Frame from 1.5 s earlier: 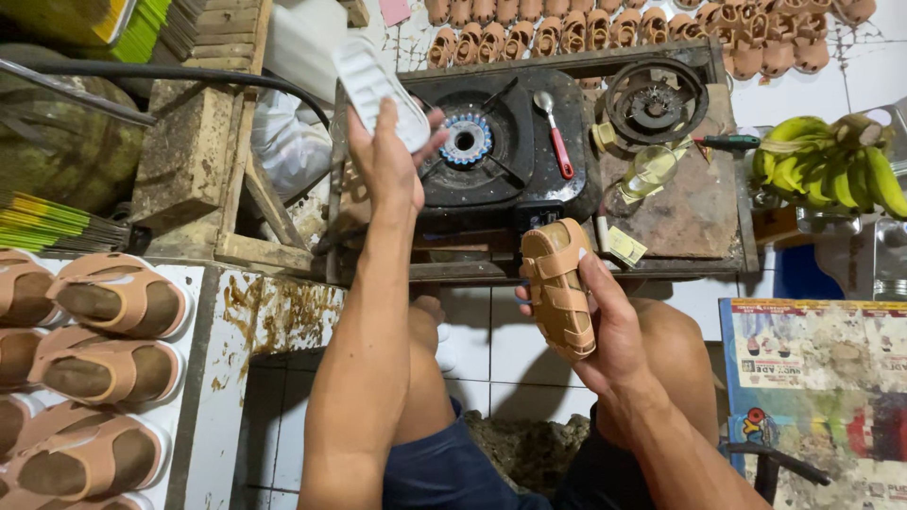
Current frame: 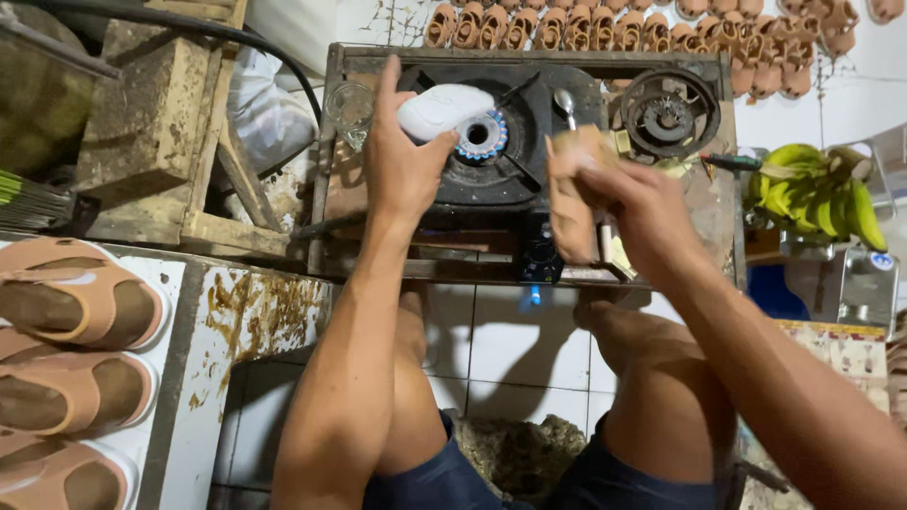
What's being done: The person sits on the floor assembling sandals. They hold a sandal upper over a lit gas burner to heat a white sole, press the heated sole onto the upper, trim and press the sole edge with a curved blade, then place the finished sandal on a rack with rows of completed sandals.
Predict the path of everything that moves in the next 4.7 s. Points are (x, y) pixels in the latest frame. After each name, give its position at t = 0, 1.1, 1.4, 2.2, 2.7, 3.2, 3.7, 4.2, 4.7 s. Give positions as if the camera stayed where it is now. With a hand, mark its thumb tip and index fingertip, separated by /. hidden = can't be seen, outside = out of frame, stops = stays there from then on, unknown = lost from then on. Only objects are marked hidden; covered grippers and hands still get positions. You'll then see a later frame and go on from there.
white sandal sole: (444, 111) (375, 131) (381, 127) (496, 329) (471, 301) (472, 288) (457, 273) (520, 366) (552, 405)
tan sandal upper on a shoe last: (578, 191) (433, 54) (447, 75) (628, 365) (601, 344) (457, 47) (505, 147) (620, 400) (578, 437)
left hand: (450, 135)/(390, 63) (338, 102)/(353, 85) (332, 100)/(361, 82) (431, 293)/(494, 267) (408, 273)/(457, 232) (421, 250)/(464, 224) (396, 246)/(451, 221) (466, 331)/(511, 286) (517, 427)/(543, 360)
right hand: (591, 168)/(575, 167) (422, 57)/(446, 45) (435, 82)/(463, 73) (693, 335)/(609, 311) (652, 329)/(594, 298) (446, 59)/(456, 32) (501, 129)/(511, 125) (648, 406)/(615, 348) (547, 474)/(616, 408)

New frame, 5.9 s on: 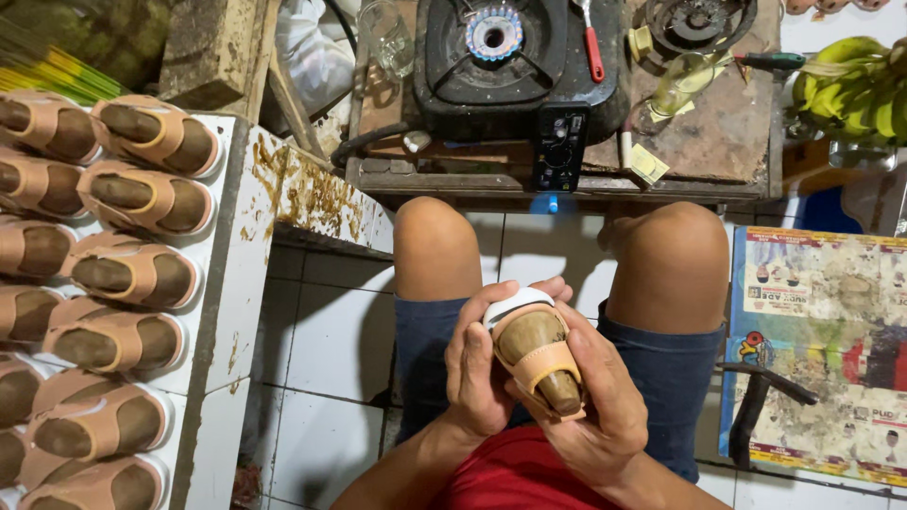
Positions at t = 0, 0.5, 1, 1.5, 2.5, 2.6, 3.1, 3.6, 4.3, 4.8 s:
white sandal sole: (520, 307) (516, 314) (512, 317) (514, 313) (560, 355) (582, 358) (583, 425) (560, 399) (555, 413) (554, 400)
tan sandal upper on a shoe last: (540, 360) (535, 365) (532, 369) (541, 360) (578, 412) (587, 424) (611, 475) (572, 464) (564, 473) (556, 454)
left hand: (471, 327)/(516, 287) (465, 335)/(510, 291) (463, 339)/(506, 300) (473, 334)/(516, 298) (522, 343)/(576, 343) (533, 412)/(576, 354) outside/(610, 412) (526, 403)/(561, 399) (518, 422)/(551, 424) (542, 440)/(548, 394)
right hand: (508, 382)/(573, 330) (508, 391)/(567, 335) (503, 391)/(564, 339) (511, 385)/(571, 325) (588, 421)/(581, 385) (608, 437)/(583, 416) (631, 469)/(637, 405) (581, 455)/(594, 400) (569, 472)/(584, 418) (575, 461)/(561, 383)

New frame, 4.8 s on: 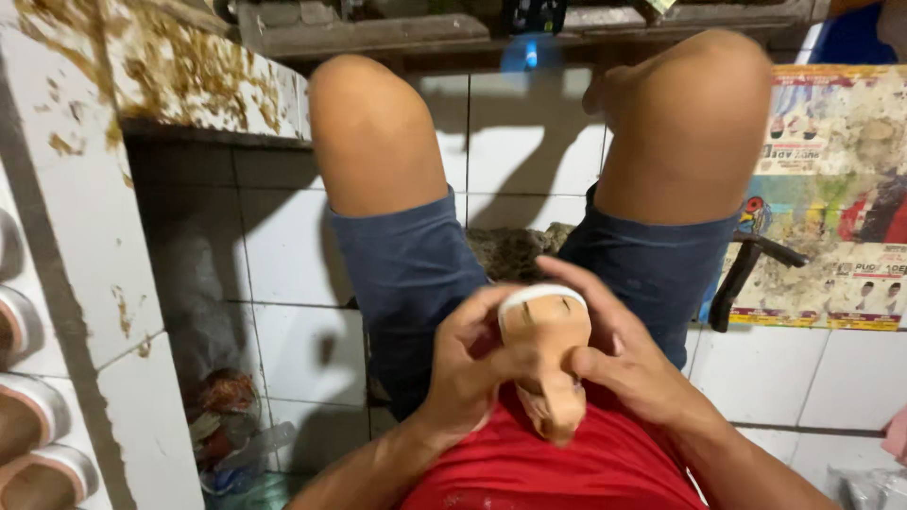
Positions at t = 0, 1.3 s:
white sandal sole: (541, 300) (587, 144)
tan sandal upper on a shoe last: (546, 360) (589, 109)
left hand: (530, 352)/(533, 293) (629, 152)/(614, 77)
right hand: (568, 369)/(547, 277) (621, 159)/(646, 109)

